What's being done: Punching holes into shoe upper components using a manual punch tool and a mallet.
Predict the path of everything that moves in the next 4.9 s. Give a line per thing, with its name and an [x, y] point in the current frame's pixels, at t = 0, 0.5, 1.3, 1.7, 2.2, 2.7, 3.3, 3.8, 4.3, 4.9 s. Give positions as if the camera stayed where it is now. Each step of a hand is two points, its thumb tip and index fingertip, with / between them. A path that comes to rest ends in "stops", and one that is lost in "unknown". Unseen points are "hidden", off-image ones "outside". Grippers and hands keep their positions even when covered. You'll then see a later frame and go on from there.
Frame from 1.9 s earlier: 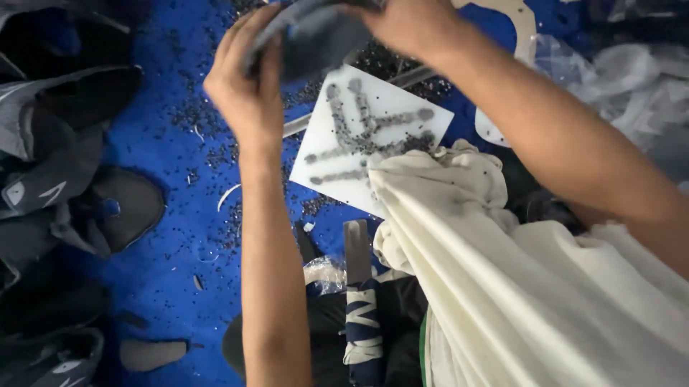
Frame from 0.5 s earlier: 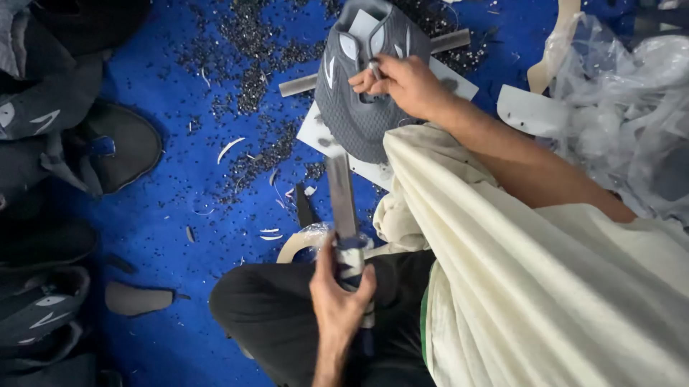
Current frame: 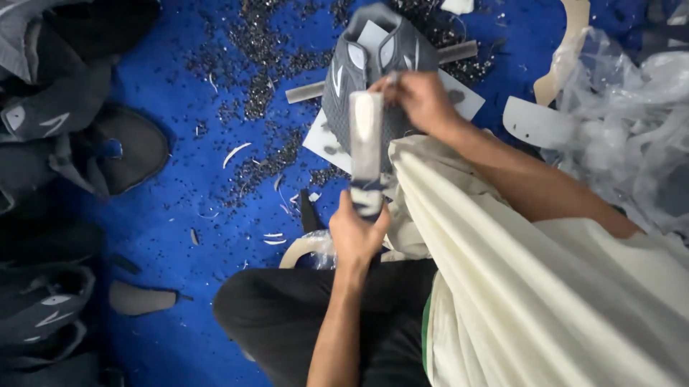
flat metal bar mallet with cloth-wrapped handle: [366, 177] [272, 340] [364, 164] [301, 287] [279, 278] [334, 194] [352, 180] [337, 194] [298, 289] [314, 269]
slim metal hole punch: [392, 80] [383, 76] [382, 66] [381, 62] [386, 32] hidden hidden [356, 103] [355, 69] [357, 70]
left hand: [386, 202]/[361, 197] [355, 305]/[313, 278] [380, 192]/[355, 183] [363, 231]/[316, 219] [367, 236]/[330, 227] [365, 210]/[341, 207] [365, 208]/[345, 200] [366, 207]/[341, 200] [356, 234]/[321, 219] [352, 194]/[324, 187]
right hand: [390, 86]/[381, 84] [376, 78]/[375, 84] [377, 86]/[366, 81] [376, 61]/[372, 63] [379, 23]/[375, 31] unknown

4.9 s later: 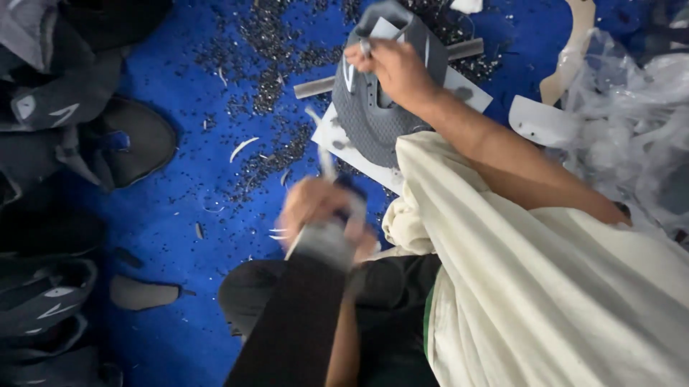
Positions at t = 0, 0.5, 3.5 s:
flat metal bar mallet with cloth-wrapped handle: [319, 258] [258, 341] [372, 249]
slim metal hole punch: [365, 49] [374, 17] hidden
left hand: [358, 182]/[330, 174] [354, 259]/[292, 242] [402, 167]/[398, 154]
right hand: [360, 54]/[350, 48] [363, 12]/[363, 20] outside

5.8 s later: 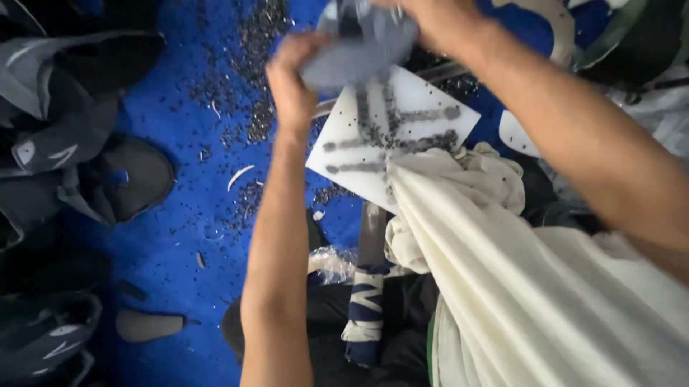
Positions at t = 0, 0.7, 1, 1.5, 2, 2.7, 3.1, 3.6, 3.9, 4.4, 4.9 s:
flat metal bar mallet with cloth-wrapped handle: [368, 279] [368, 279] [371, 277] [277, 358] [336, 221] [324, 211] [365, 181] [367, 176] [297, 265] [335, 216] [322, 279]
slim metal hole punch: hidden [422, 75] [386, 107] [382, 112] [388, 83] [383, 76] [381, 72] [380, 66] [379, 63] [388, 69] [355, 123]
gray mesh shoe upper: [361, 43] [362, 128] [370, 130] stops
left hand: [316, 72]/[324, 46] [388, 210]/[382, 182] [389, 301]/[350, 266] [362, 318]/[281, 279] [374, 240]/[349, 235] [375, 233]/[343, 226] [386, 211]/[362, 198] [385, 205]/[357, 192] [371, 242]/[332, 235] [370, 231]/[346, 227] [364, 250]/[343, 240]

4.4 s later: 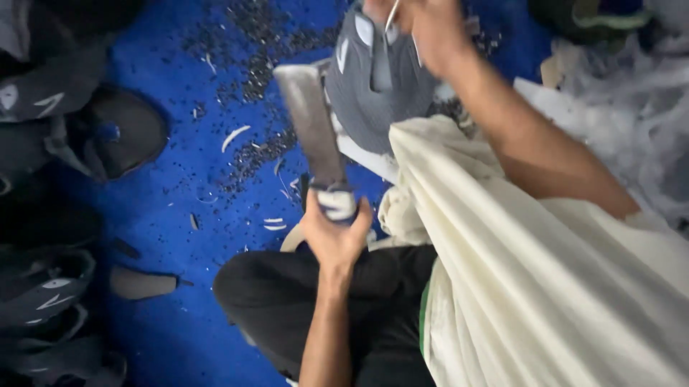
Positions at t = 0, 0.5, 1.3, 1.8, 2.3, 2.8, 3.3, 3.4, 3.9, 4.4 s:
flat metal bar mallet with cloth-wrapped handle: [328, 177] [313, 245] [306, 183] [316, 166] [333, 148] [338, 126] [356, 259] stops
slim metal hole punch: [393, 13] [352, 76] [359, 33] [359, 18] [360, 4] [364, 7] hidden hidden hidden hidden
gray mesh shoe upper: [380, 77] [380, 77] [380, 77] [380, 77] [380, 77] [380, 77] [380, 77] [374, 60] hidden hidden
gray mesh shoe upper: hidden hidden hidden hidden hidden hidden hidden outside [351, 112] outside
left hand: [366, 196]/[340, 191] [358, 216]/[336, 204] [361, 194]/[327, 189] [360, 187]/[326, 179] [365, 170]/[339, 166] [364, 161]/[335, 150] [338, 130]/[297, 117] [347, 84]/[307, 73] [323, 113]/[259, 69] outside
right hand: [379, 17]/[377, 26] [348, 79]/[343, 77] [352, 19]/[346, 27] [352, 5]/[349, 13] outside/[346, 1] [361, 4]/outside unknown

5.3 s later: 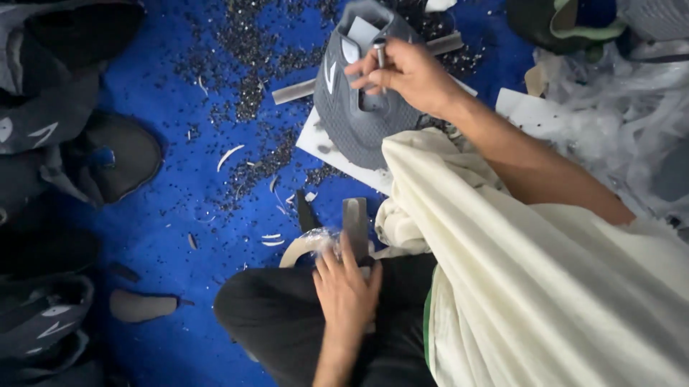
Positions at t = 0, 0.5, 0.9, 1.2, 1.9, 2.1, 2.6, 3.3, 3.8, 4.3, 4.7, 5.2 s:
flat metal bar mallet with cloth-wrapped handle: [356, 267] [321, 237] [361, 180] [309, 224] [272, 253] [323, 253] [320, 257] [355, 145] [260, 335] [306, 201] [332, 176] [336, 167]
slim metal hole punch: [382, 65] [366, 89] [375, 73] [382, 61] [377, 50] [373, 77] [377, 52] [363, 59] [353, 63] [359, 52] [351, 70] [349, 68]
left hand: [374, 260]/[345, 227] [363, 273]/[311, 225] [383, 208]/[356, 195] [359, 236]/[326, 228] [364, 230]/[329, 227] [371, 216]/[336, 210] [370, 207]/[333, 198] [375, 173]/[350, 166] [351, 270]/[309, 273] [355, 221]/[322, 218] [358, 197]/[337, 192] [361, 189]/[334, 180]
right hand: [375, 72]/[376, 73] [363, 94]/[360, 93] [376, 99]/[364, 95] [376, 62]/[373, 66] [370, 48]/[366, 53] [371, 79]/[362, 74] [370, 56]/[367, 58] [371, 42]/[363, 38] [344, 72]/[342, 76] [348, 59]/[345, 64] [344, 79]/[338, 76] [343, 69]/[338, 64]

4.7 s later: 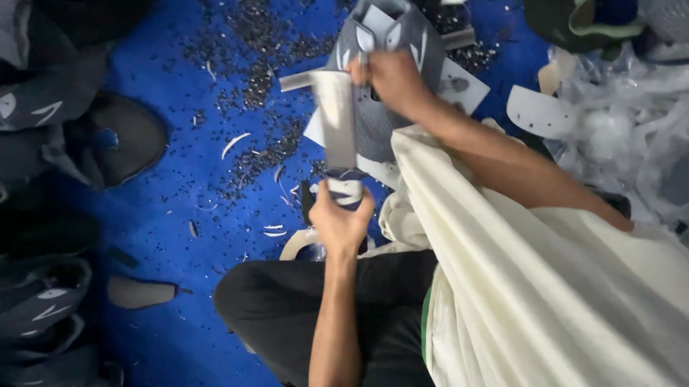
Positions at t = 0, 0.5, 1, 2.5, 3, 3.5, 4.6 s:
flat metal bar mallet with cloth-wrapped handle: [341, 167] [345, 157] [344, 154] [364, 252] [364, 252] [364, 252] [350, 252]
slim metal hole punch: [363, 60] [361, 57] hidden hidden hidden hidden [386, 77]
gray mesh shoe upper: hidden hidden hidden hidden [363, 76] outside [377, 88]
left hand: [366, 189]/[345, 184] [369, 181]/[342, 171] [367, 177]/[342, 171] [223, 134]/[209, 115] [332, 136]/[322, 138] [318, 36]/[332, 7] [371, 279]/[335, 250]
right hand: [356, 68]/[349, 66] [355, 58]/[350, 53] [356, 53]/[347, 48] unknown

